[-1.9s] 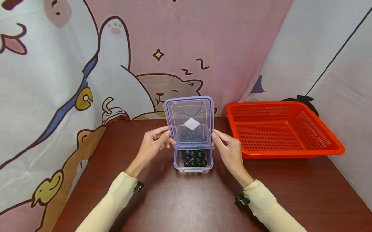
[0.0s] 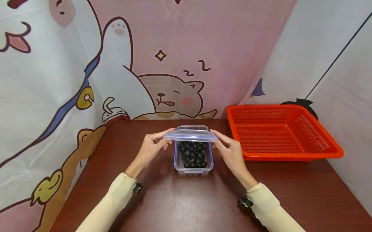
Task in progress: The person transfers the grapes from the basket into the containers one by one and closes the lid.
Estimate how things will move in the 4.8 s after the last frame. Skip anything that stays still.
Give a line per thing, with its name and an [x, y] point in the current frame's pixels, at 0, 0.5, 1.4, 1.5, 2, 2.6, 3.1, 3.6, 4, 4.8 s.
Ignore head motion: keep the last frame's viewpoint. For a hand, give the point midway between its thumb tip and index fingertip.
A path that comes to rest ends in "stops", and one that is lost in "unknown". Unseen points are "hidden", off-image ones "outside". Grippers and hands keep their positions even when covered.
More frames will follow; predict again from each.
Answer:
clear plastic lid with blue rim: [191, 136] [193, 143] [194, 145] stops
left hand: [176, 134] [178, 135] [180, 136] [180, 136] [182, 137] [184, 141] stops
right hand: [216, 136] [216, 135] [216, 135] [216, 135] [212, 138] [211, 138] stops

